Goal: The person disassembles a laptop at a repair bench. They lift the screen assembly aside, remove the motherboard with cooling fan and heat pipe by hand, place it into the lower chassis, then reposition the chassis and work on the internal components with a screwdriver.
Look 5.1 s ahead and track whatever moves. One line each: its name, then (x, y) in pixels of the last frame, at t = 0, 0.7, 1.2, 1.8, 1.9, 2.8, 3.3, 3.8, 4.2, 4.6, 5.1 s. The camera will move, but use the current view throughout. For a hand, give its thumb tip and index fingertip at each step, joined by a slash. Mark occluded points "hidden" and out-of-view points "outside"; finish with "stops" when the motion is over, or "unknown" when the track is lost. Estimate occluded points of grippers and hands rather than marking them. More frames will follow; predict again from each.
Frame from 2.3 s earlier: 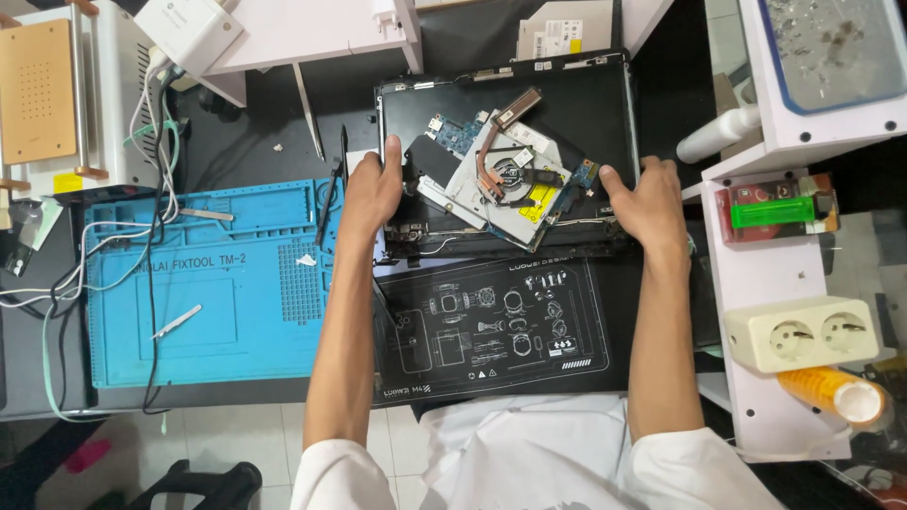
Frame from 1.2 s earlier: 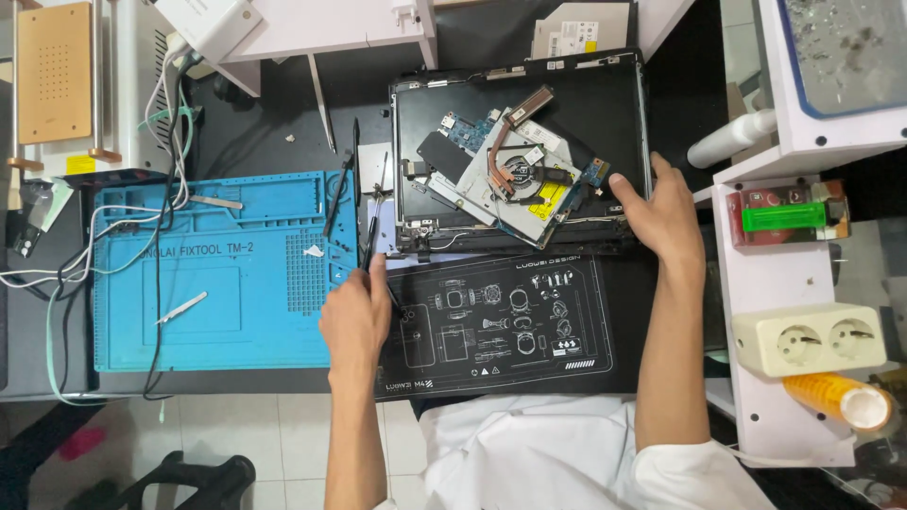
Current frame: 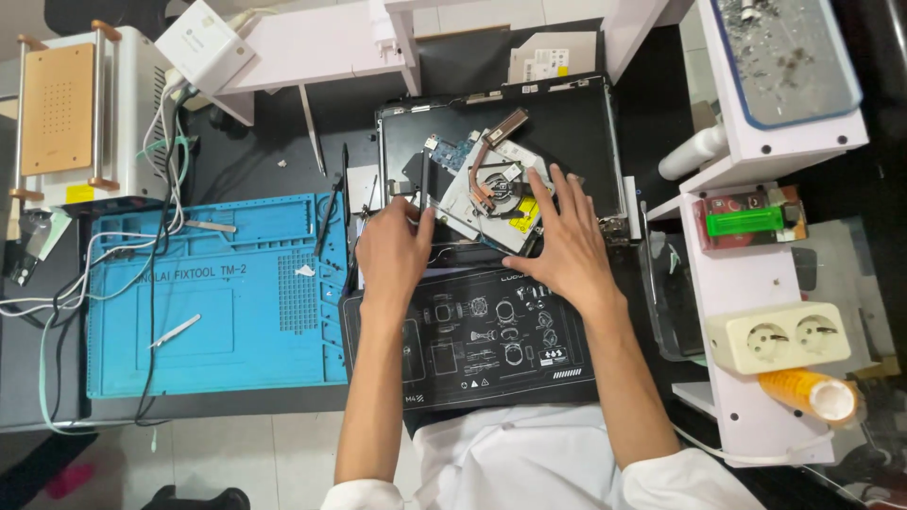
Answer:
short black plastic strip: (424, 181) (466, 168) (595, 224) hidden hidden hidden hidden hidden hidden hidden hidden
left hand: (430, 210)/(411, 222) (449, 208)/(443, 228) (708, 305)/(673, 320) outside outside outside outside outside outside outside outside
right hand: (509, 268)/(536, 167) (551, 258)/(577, 198) (840, 433)/(848, 424) outside outside outside outside outside outside outside outside

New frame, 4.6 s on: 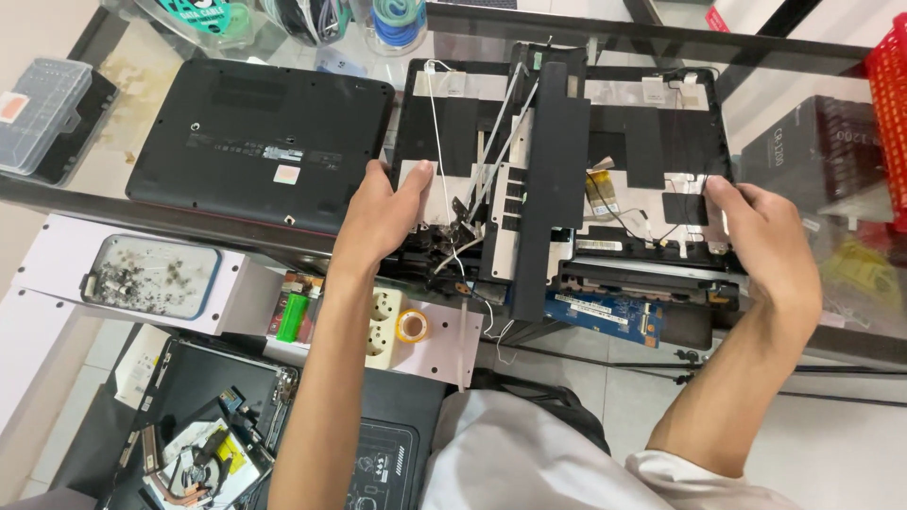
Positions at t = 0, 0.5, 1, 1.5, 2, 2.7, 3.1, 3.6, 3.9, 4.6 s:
foil-lined laptop screen back cover: (560, 167) (557, 162) (537, 170) (466, 219) (475, 238) (387, 313) (235, 476) outside outside outside
laptop chassis with LCD panel and blue board: (609, 305) (606, 306) (599, 319) (556, 357) (560, 384) (480, 466) outside outside outside outside
long black laptop cover pieces with metal plate: (546, 181) (546, 180) (529, 191) (465, 247) (466, 277) (367, 367) outside outside outside outside
bunch of metal hinge brackets: (496, 149) (490, 152) (473, 165) (405, 233) (402, 266) (276, 377) outside outside outside outside
left hand: (424, 163)/(396, 178) (421, 168)/(392, 179) (394, 186)/(368, 190) (333, 271)/(316, 272) (330, 312)/(318, 312) (182, 462)/(189, 450) outside outside outside outside
right hand: (719, 183)/(715, 212) (717, 181)/(711, 199) (696, 187)/(684, 197) (624, 205)/(620, 211) (623, 222)/(624, 221) (527, 249)/(526, 263) (331, 374)/(336, 348) outside/(208, 509) outside outside

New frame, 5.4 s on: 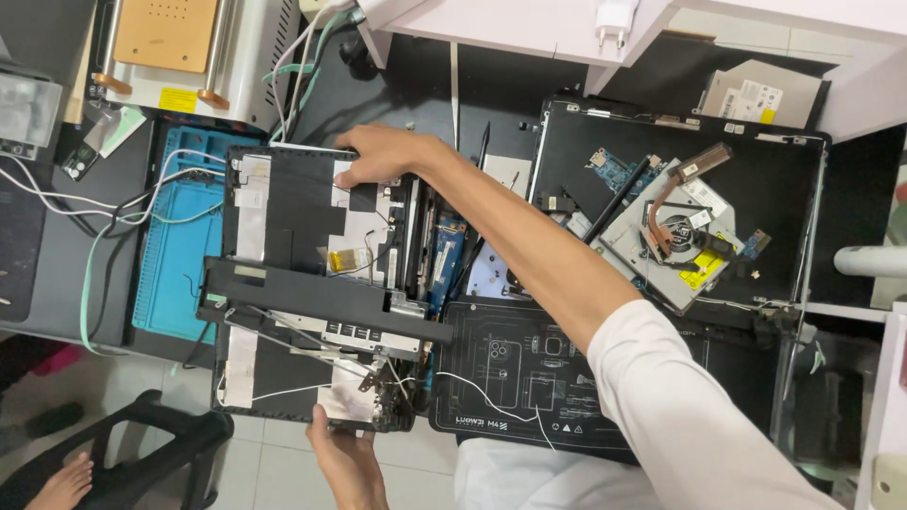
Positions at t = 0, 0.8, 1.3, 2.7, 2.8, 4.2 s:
black laptop lid loaded with drive, heat pipe and boards: (676, 215) (676, 215) (676, 215) (697, 211) (692, 220) outside
foil-lined laptop screen back cover: (312, 286) (329, 273) (358, 266) stops
laptop chassis with LCD panel and blue board: (439, 262) (447, 258) (456, 243) stops
short black plastic strip: (616, 200) (616, 200) (616, 200) (622, 198) (612, 205) outside
left hand: (313, 414)/(323, 402) (318, 392)/(340, 401) (464, 283)/(452, 283) (591, 186)/(548, 182) (570, 199)/(532, 185) outside
right hand: (339, 185)/(337, 154) (366, 186)/(369, 147) (804, 207)/(825, 175) (851, 246)/(866, 241) (857, 263)/(869, 248) outside

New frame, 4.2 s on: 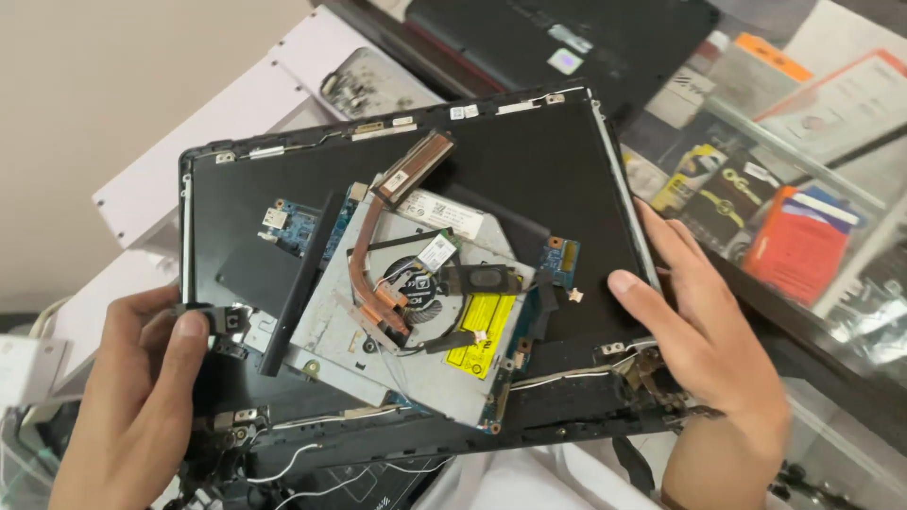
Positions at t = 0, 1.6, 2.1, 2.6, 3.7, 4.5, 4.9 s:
black laptop lid loaded with drive, heat pipe and boards: (418, 283) outside (866, 215) hidden hidden hidden hidden
laptop chassis with LCD panel and blue board: (221, 491) (221, 491) (221, 491) (221, 491) (221, 491) outside outside
short black plastic strip: (303, 283) (868, 99) (853, 150) hidden hidden hidden hidden
left hand: (191, 325)/(182, 305) (848, 29)/(734, 42) (828, 73)/(752, 64) (337, 236)/(345, 271) outside outside outside
right hand: (617, 278)/(619, 209) outside unknown

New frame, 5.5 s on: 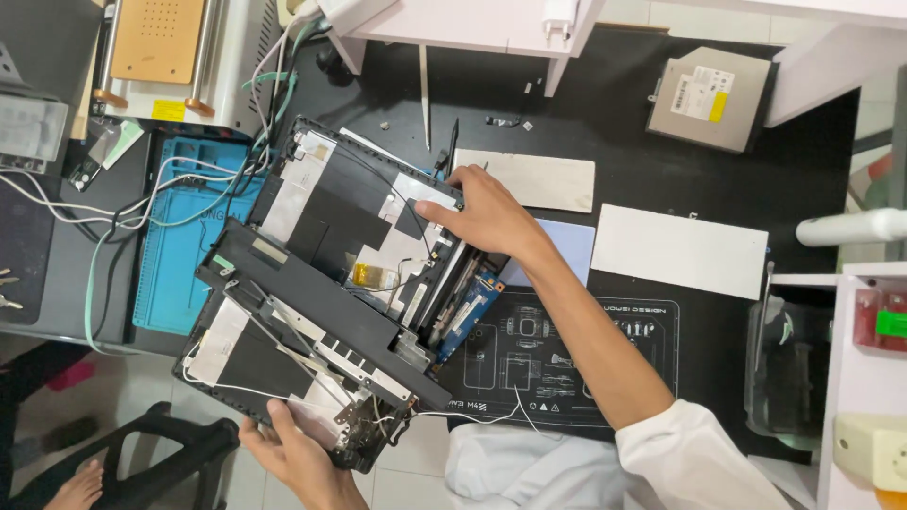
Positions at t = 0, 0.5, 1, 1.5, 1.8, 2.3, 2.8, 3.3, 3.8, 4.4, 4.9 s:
foil-lined laptop screen back cover: (323, 290) (344, 265) (293, 276) (304, 280) (310, 282) (316, 264) stops
laptop chassis with LCD panel and blue board: (465, 309) (475, 265) (421, 256) (428, 259) (427, 257) (431, 245) stops
long black laptop cover pieces with metal plate: (326, 315) (353, 293) (312, 296) (321, 297) (321, 298) (307, 300) (318, 295) (335, 273) (491, 214) (692, 205) (727, 152)
bunch of metal hinge brackets: (300, 354) (329, 331) (291, 337) (303, 333) (303, 334) (298, 340) (304, 334) (290, 325) (396, 190) (644, 161) (670, 120)
left hand: (272, 409)/(248, 409) (327, 389)/(308, 393) (301, 399)/(291, 406) (310, 400)/(292, 410) (307, 397)/(293, 407) (286, 391)/(299, 412) (335, 330)/(334, 358) (316, 324)/(333, 346) (430, 227)/(438, 256) (657, 204)/(634, 227) (685, 141)/(661, 161)
right hand: (419, 211)/(451, 191) (414, 171)/(439, 145) (342, 177)/(369, 144) (353, 181)/(376, 143) (352, 183)/(367, 148) (355, 341)/(330, 265) (351, 317)/(346, 267) (373, 303)/(369, 251) (515, 267)/(529, 217) (713, 227)/(712, 217) (763, 169)/(751, 167)

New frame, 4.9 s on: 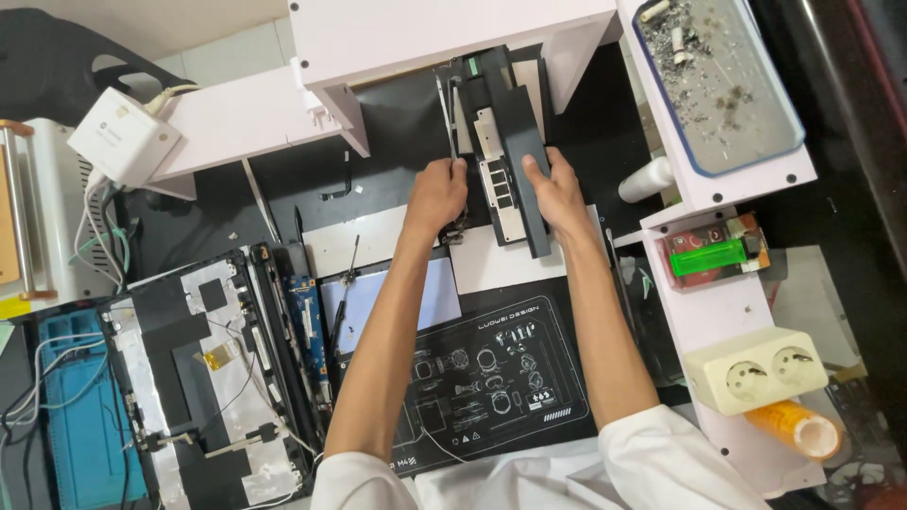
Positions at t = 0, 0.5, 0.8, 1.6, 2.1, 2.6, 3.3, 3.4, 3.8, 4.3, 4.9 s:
foil-lined laptop screen back cover: (206, 390) (206, 390) (206, 390) (206, 390) (206, 390) (198, 402) (196, 396) (200, 400) (187, 409) (319, 340) (465, 318)
long black laptop cover pieces with metal plate: (506, 149) (515, 137) (516, 134) (505, 123) stops
bunch of metal hinge brackets: (451, 142) (453, 126) (473, 126) (463, 135) stops
left hand: (460, 159)/(457, 179) (471, 146)/(465, 153) (471, 150)/(464, 153) (402, 208)/(400, 204) (210, 447)/(202, 443) outside outside outside outside (201, 464)/(198, 440) (346, 351)/(339, 337)
right hand: (527, 157)/(526, 155) (527, 139)/(534, 133) (523, 136)/(537, 122) (518, 157)/(528, 135) (303, 298)/(298, 288) (188, 316)/(171, 259) (193, 287)/(179, 263) (195, 285)/(181, 263) (200, 289)/(174, 258) (428, 265)/(430, 263) (580, 306)/(594, 315)

